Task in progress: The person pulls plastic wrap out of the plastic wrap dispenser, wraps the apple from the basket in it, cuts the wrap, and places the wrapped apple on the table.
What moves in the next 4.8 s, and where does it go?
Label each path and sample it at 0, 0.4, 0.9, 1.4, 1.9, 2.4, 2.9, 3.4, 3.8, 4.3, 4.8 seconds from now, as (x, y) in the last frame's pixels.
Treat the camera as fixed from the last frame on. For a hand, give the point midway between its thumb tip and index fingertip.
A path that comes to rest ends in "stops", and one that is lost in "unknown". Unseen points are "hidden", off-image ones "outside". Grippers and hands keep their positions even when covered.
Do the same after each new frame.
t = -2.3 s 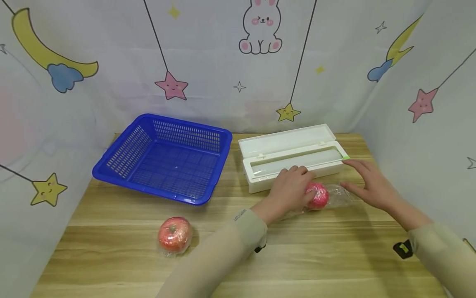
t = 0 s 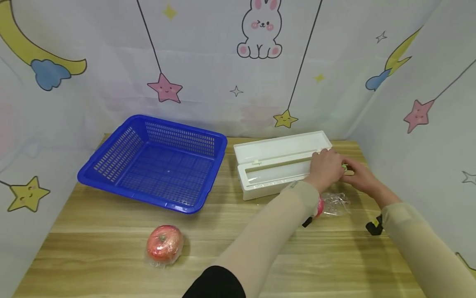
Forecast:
green sliding cutter: (344, 166) hidden hidden hidden hidden hidden hidden (263, 183) (252, 185) hidden hidden
left hand: (336, 168) (335, 166) (336, 166) (331, 166) (316, 168) (290, 174) (269, 179) (254, 182) (243, 184) (254, 186) (255, 185)

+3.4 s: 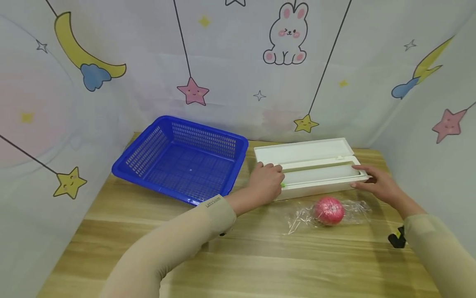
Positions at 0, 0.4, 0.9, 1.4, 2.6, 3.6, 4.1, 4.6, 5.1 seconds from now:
pinkish-red apple: (329, 211) (329, 211) (329, 211) (329, 211) (329, 211) (329, 211) (329, 211) (339, 215) (346, 220)
clear plastic wrap sheet: (327, 214) (327, 214) (327, 214) (327, 214) (326, 213) (329, 215) (329, 216) (341, 217) (348, 220)
green sliding cutter: (283, 185) (272, 186) hidden hidden hidden (270, 184) stops
left hand: (273, 184) (263, 186) (273, 188) (274, 187) (278, 193) (282, 206) (284, 207) (324, 216) (334, 218)
right hand: (347, 175) (347, 175) (346, 175) (345, 174) (355, 192) (363, 205) (364, 208) (362, 208) (365, 211)

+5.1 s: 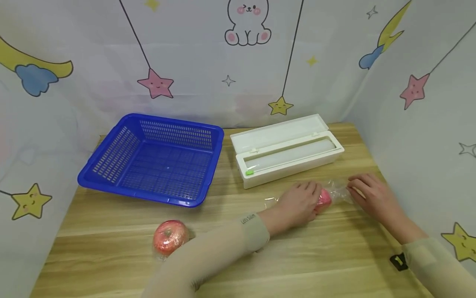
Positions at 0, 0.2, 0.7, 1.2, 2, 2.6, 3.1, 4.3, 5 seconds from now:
pinkish-red apple: (322, 199) (321, 198) (319, 194) (317, 190) (317, 188) (317, 186) (310, 185) (289, 189) (279, 193)
clear plastic wrap sheet: (327, 196) (327, 196) (327, 194) (325, 189) (316, 188) (316, 186) (309, 186) (289, 188) (279, 192)
left hand: (314, 196) (315, 195) (317, 195) (317, 190) (310, 186) (308, 186) (302, 188) (281, 188) (272, 193)
right hand: (341, 187) (344, 190) (343, 197) (345, 189) (315, 189) (316, 183) (311, 180) (293, 178) (283, 182)

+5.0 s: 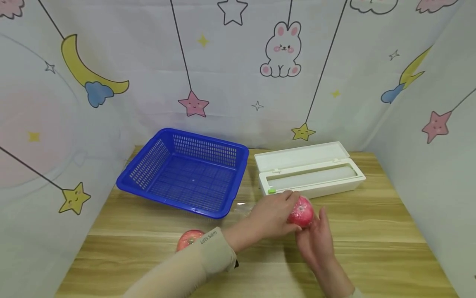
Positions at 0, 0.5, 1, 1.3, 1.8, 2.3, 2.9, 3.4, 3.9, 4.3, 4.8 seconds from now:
pinkish-red apple: (301, 212) (296, 208) (298, 207) (299, 201) (298, 202) (297, 200) (292, 203) (289, 206) (283, 203) (282, 203) (277, 208)
clear plastic wrap sheet: (300, 212) (295, 208) (295, 207) (296, 201) (295, 202) (295, 201) (291, 204) (287, 209) (281, 208) (280, 204) (276, 209)
left hand: (296, 210) (291, 206) (291, 204) (287, 199) (286, 198) (278, 197) (274, 193) (277, 197) (271, 195) (260, 201) (261, 198)
right hand: (306, 200) (298, 198) (295, 201) (296, 197) (295, 198) (296, 196) (295, 198) (290, 200) (279, 203) (278, 203) (275, 207)

